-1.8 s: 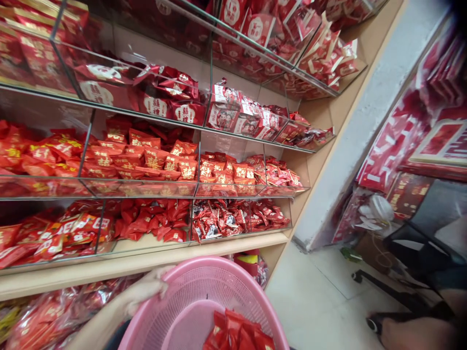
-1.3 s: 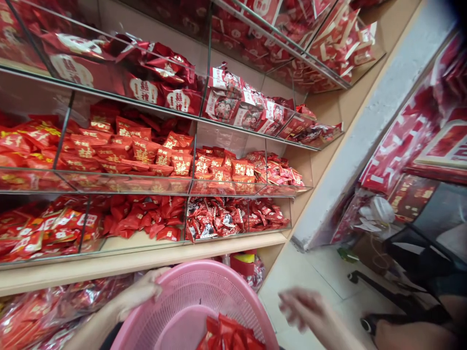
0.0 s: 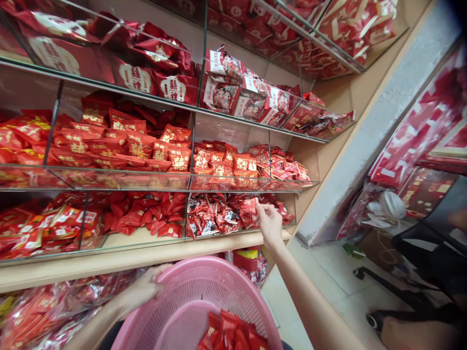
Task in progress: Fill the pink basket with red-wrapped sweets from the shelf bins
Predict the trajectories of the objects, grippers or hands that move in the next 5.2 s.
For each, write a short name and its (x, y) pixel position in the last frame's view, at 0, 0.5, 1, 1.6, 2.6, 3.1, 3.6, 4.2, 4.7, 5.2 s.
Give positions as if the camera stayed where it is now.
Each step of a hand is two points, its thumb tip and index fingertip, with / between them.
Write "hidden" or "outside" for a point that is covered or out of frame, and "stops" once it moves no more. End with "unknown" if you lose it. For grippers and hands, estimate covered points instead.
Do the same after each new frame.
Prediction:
pink plastic basket: (199, 322) (189, 337) stops
red sweet with cartoon print: (249, 206) (217, 274) (201, 290) (199, 298) (207, 285) (208, 297) (203, 307) stops
red sweet with cartoon print: hidden hidden hidden hidden hidden hidden hidden hidden (202, 220) (189, 291)
left hand: (157, 295)/(182, 266) (166, 290)/(175, 269) (206, 282)/(208, 278) (205, 289)/(208, 284) (201, 275)/(194, 283) (184, 282)/(184, 273) (157, 282)/(164, 277) (160, 297)/(167, 283) (155, 298)/(164, 281) (177, 265)/(190, 284)
right hand: (258, 202)/(257, 208) (225, 275)/(225, 280) (205, 309)/(198, 303) (208, 275)/(209, 286) (220, 270)/(220, 283) (215, 279)/(221, 291) (215, 289)/(215, 298) (193, 228)/(195, 234) (207, 212)/(211, 222) (206, 302)/(196, 298)

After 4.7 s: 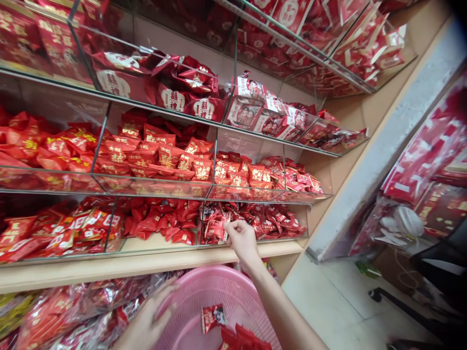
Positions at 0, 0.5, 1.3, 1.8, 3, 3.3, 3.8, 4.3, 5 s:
red sweet with cartoon print: (221, 227) (210, 298) (222, 292) (225, 294) (236, 317) stops
red sweet with cartoon print: hidden hidden hidden hidden hidden hidden (246, 224) (226, 262) (229, 272)
left hand: (172, 303)/(179, 287) (197, 271)/(209, 291) (215, 279)/(219, 277) (219, 273)/(215, 287) (182, 295)/(187, 287) (177, 298)/(184, 288) (177, 299)/(185, 289) (215, 249)/(217, 253) (216, 257)/(217, 270)
right hand: (225, 219)/(228, 230) (225, 310)/(215, 306) (233, 284)/(232, 295) (238, 284)/(237, 294) (242, 262)/(242, 268) (237, 220)/(247, 219) (242, 223)/(249, 221) (225, 279)/(228, 264) (225, 290)/(223, 297)

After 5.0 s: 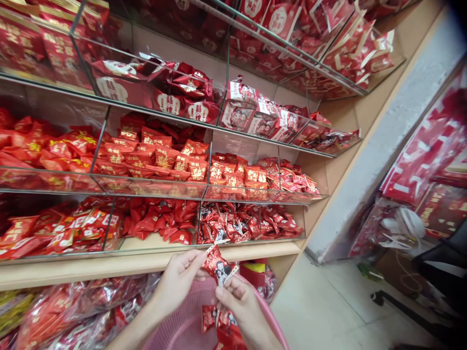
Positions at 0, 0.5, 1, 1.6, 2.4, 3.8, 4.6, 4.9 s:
red sweet with cartoon print: (220, 267) (219, 275) (224, 279) (219, 302) (218, 304) (218, 304) hidden hidden
red sweet with cartoon print: hidden hidden hidden hidden (256, 231) (225, 272) (227, 296) (227, 299)
left hand: (210, 255)/(212, 267) (211, 260)/(216, 272) (216, 271)/(222, 276) (188, 281)/(193, 278) (186, 291)/(192, 284) (217, 278)/(214, 283) (219, 306)/(211, 311) (221, 307)/(213, 317)
right hand: (219, 286)/(217, 294) (225, 288)/(227, 304) (237, 283)/(237, 291) (223, 293)/(231, 297) (260, 232)/(259, 236) (241, 271)/(235, 278) (239, 279)/(234, 279) (236, 276)/(235, 285)

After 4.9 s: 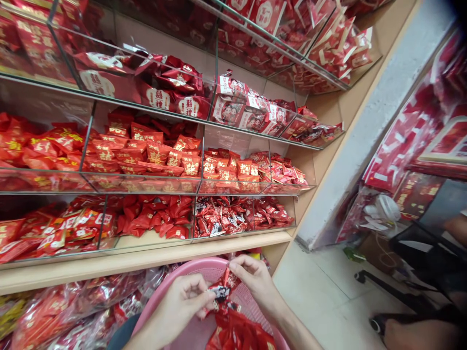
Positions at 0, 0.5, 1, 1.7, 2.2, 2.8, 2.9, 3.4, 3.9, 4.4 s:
red sweet with cartoon print: (224, 286) (225, 283) (223, 284) (215, 293) (215, 293) (215, 293) (215, 293) hidden hidden hidden
red sweet with cartoon print: hidden hidden hidden hidden hidden (237, 223) (237, 225) (221, 264) (218, 279) (218, 293)
left hand: (218, 293)/(211, 303) (217, 288)/(210, 299) (215, 287)/(212, 289) (174, 282)/(181, 276) (166, 298)/(171, 288) (165, 299)/(171, 290) (165, 299)/(170, 291) (194, 274)/(203, 272) (206, 279)/(208, 286) (207, 282)/(212, 275)
right hand: (231, 264)/(230, 273) (235, 264)/(232, 271) (233, 267)/(232, 275) (243, 270)/(245, 278) (234, 227)/(234, 236) (240, 220)/(239, 224) (241, 220)/(241, 223) (231, 270)/(233, 285) (230, 284)/(231, 299) (231, 287)/(227, 296)

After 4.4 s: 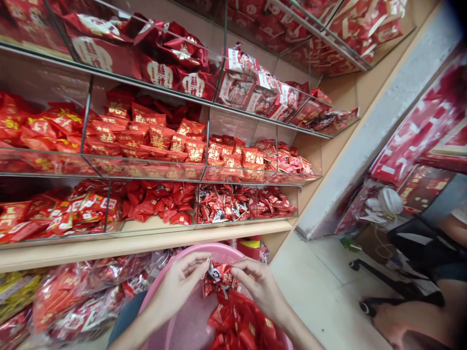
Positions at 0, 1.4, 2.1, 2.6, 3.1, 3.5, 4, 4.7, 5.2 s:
red sweet with cartoon print: (221, 275) (221, 270) (225, 265) (221, 269) (221, 269) hidden hidden hidden hidden
red sweet with cartoon print: hidden hidden hidden hidden (227, 211) (215, 240) (213, 258) (217, 253) (211, 264)
left hand: (211, 264)/(216, 259) (225, 254)/(217, 261) (224, 257)/(225, 260) (213, 262)/(214, 260) (191, 265)/(196, 263) (197, 239)/(201, 227) (203, 242)/(204, 250) (204, 248)/(205, 250) (196, 260)/(197, 268)
right hand: (234, 270)/(230, 278) (240, 271)/(226, 267) (241, 247)/(235, 250) (224, 217)/(226, 223) (223, 212)/(226, 219) (226, 243)/(228, 248) (227, 261)/(232, 268) (218, 268)/(223, 284) (217, 280)/(221, 295)

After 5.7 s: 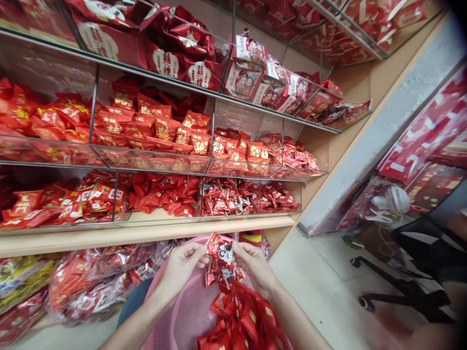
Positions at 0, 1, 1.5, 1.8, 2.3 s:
pink plastic basket: (214, 306) (213, 301) (216, 297) (220, 293) (218, 289)
red sweet with cartoon print: (221, 250) (227, 266) (229, 265) (233, 262) (234, 254)
left hand: (208, 247)/(209, 252) (175, 264)/(174, 250) (175, 269)/(181, 257) (181, 268)/(184, 257) (177, 253)/(184, 242)
right hand: (235, 246)/(230, 251) (256, 269)/(255, 275) (262, 264)/(260, 273) (265, 262)/(264, 273) (267, 251)/(270, 266)

